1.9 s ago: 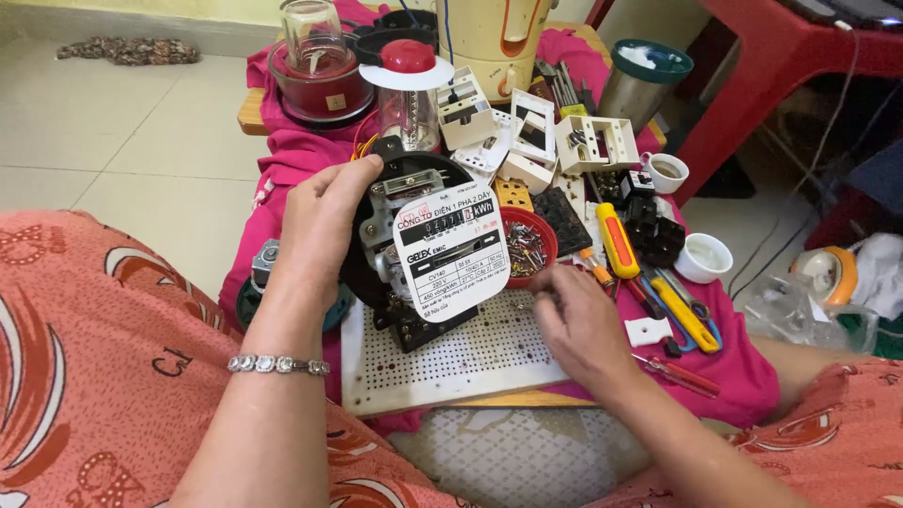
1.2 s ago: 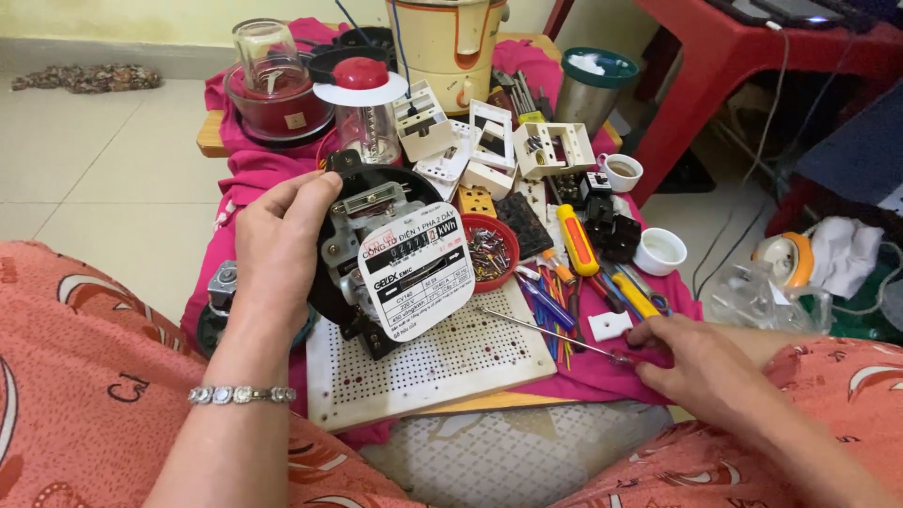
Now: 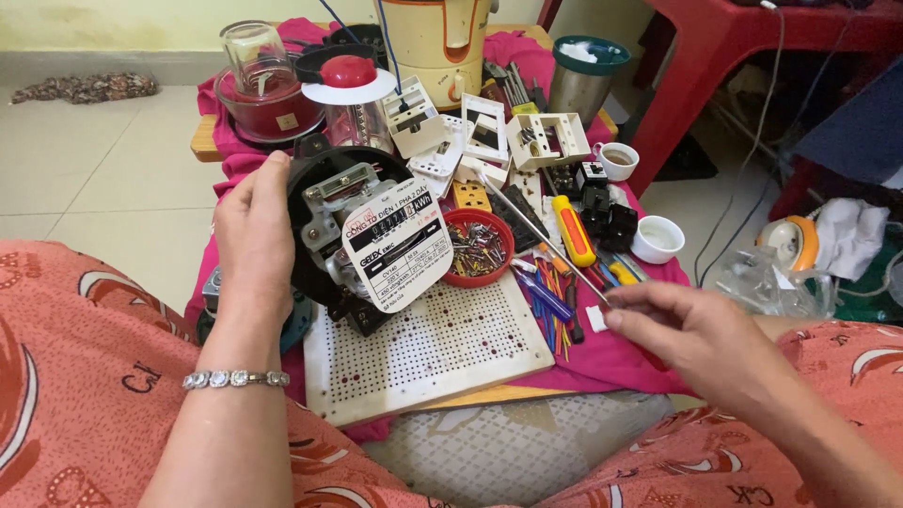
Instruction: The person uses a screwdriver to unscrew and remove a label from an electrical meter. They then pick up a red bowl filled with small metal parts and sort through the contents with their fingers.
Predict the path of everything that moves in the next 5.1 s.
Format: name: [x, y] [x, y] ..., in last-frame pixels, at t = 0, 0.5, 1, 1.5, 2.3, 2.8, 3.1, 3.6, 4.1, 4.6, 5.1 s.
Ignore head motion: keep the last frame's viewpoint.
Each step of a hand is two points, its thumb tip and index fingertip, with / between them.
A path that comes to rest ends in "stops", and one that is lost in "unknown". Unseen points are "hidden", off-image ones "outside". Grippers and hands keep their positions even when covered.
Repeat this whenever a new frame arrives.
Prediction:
black electric meter with white label: [370, 237] [352, 234] [347, 233] [355, 238] [356, 238] [355, 236] [356, 236] [356, 235] [359, 237] stops
long red-handled screwdriver: [578, 275] [489, 214] [461, 167] [437, 154] [434, 153] [480, 178] [592, 249] [578, 344] [581, 353] [576, 345] [573, 349]
left hand: [274, 160]/[305, 196] [261, 162]/[291, 176] [254, 160]/[288, 177] [267, 159]/[285, 171] [274, 159]/[294, 174] [262, 163]/[294, 180] [262, 166]/[292, 180] [267, 162]/[298, 193] [269, 165]/[301, 192] [270, 166]/[298, 203] [281, 170]/[299, 199]
right hand: [620, 324]/[607, 309] [528, 244]/[525, 242] [498, 179]/[496, 188] [455, 158]/[466, 163] [450, 155]/[460, 157] [540, 182]/[541, 212] [647, 260]/[631, 283] [613, 359]/[596, 352] [612, 376]/[602, 360] [597, 353]/[604, 344] [495, 315]/[483, 296]

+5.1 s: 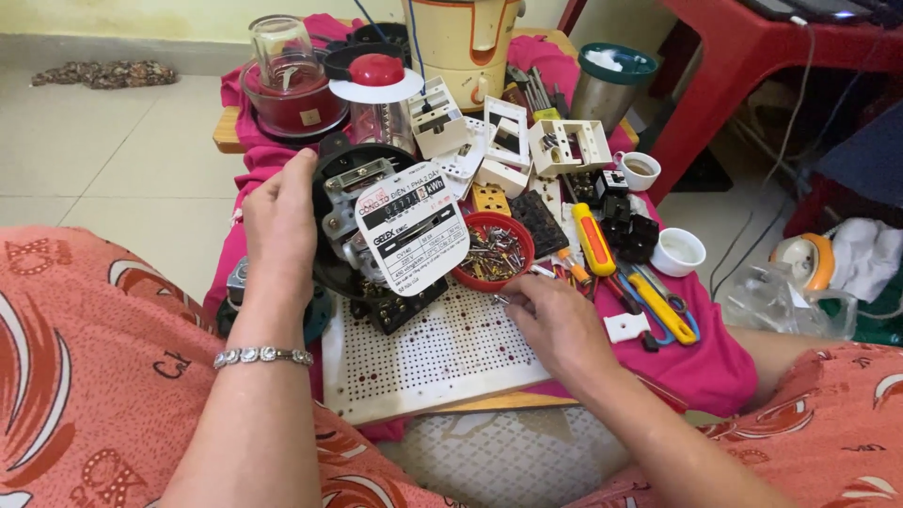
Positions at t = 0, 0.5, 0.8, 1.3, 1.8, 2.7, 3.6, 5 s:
right hand: [512, 315]/[502, 296] [498, 328]/[488, 315] [500, 326]/[491, 313] [501, 326]/[492, 312] [499, 316]/[492, 313] [500, 319]/[492, 299] [495, 321]/[489, 308] [496, 317]/[494, 309]

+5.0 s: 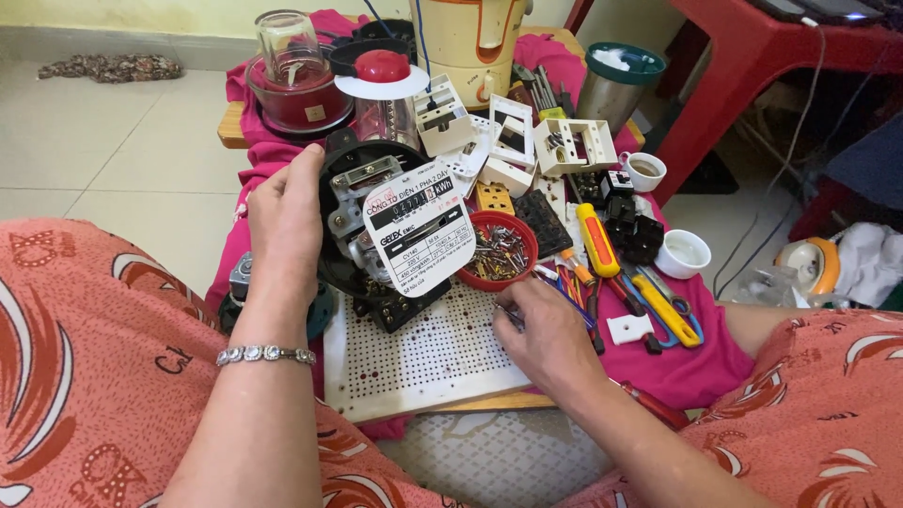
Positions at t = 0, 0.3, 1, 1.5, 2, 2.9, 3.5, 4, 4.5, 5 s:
right hand: [500, 315]/[498, 307] [501, 315]/[499, 306] [502, 318]/[497, 306] [502, 317]/[495, 309] [506, 322]/[491, 306] [503, 309]/[498, 289] stops

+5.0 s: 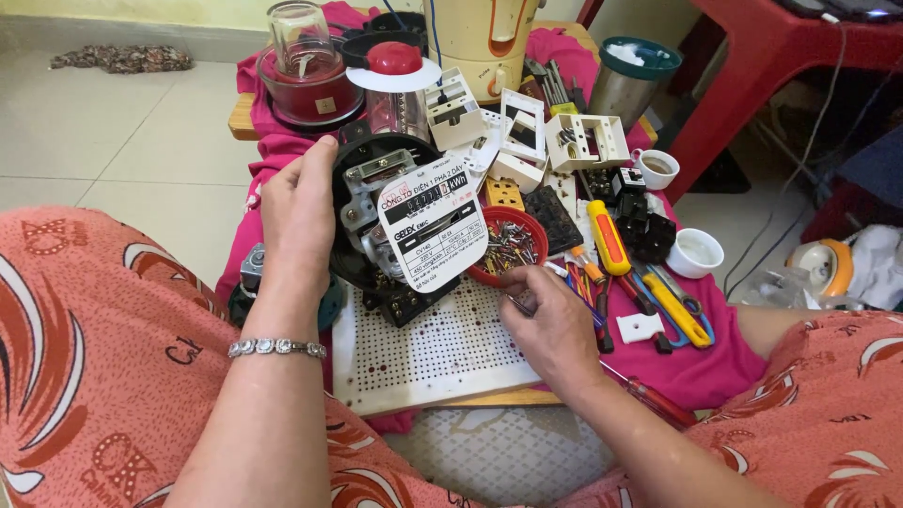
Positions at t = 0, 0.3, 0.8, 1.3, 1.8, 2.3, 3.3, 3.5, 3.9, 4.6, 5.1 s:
long red-handled screwdriver: [604, 364] [604, 363] [605, 365] [605, 367] [548, 329] hidden hidden hidden hidden hidden hidden
right hand: [506, 304]/[501, 283] [506, 307]/[502, 286] [504, 308]/[506, 296] [511, 314]/[512, 294] [521, 328]/[528, 297] [506, 303]/[494, 305] [517, 307]/[506, 300] [512, 311]/[505, 305] [518, 316]/[512, 311] [513, 320]/[508, 314] [513, 318]/[508, 318]

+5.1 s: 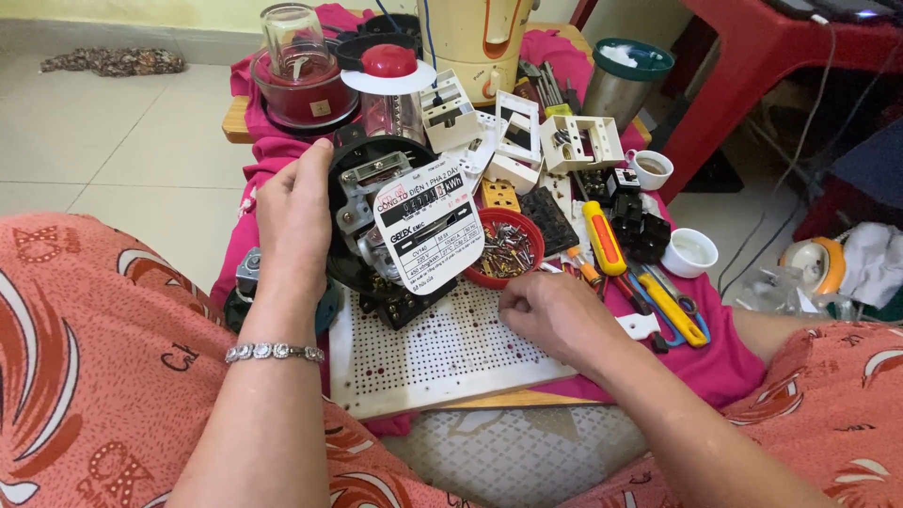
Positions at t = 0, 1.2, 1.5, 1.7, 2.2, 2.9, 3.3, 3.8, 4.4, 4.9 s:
right hand: [512, 321]/[506, 320] [520, 321]/[514, 318] [524, 320]/[514, 317] [526, 319]/[516, 317] [532, 311]/[521, 310] [536, 312]/[520, 306] stops

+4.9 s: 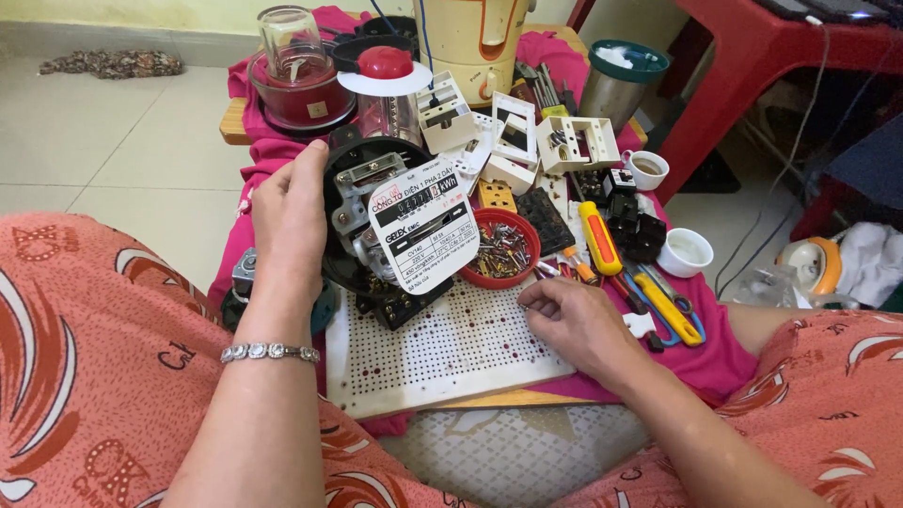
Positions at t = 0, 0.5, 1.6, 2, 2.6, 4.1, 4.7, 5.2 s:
long red-handled screwdriver: hidden hidden [540, 312] [556, 328] [626, 358] [520, 184] [490, 162] [543, 156]
left hand: [324, 147]/[336, 188] [325, 152]/[336, 190] [325, 151]/[337, 188] [322, 150]/[333, 188] [317, 148]/[341, 186] [304, 150]/[329, 171] [298, 150]/[329, 171] [338, 155]/[344, 167]
right hand: [533, 320]/[522, 309] [530, 320]/[520, 308] [529, 323]/[522, 306] [562, 332]/[560, 307] [651, 386]/[645, 374] [558, 208]/[543, 206] [524, 172]/[511, 169] [579, 170]/[569, 166]

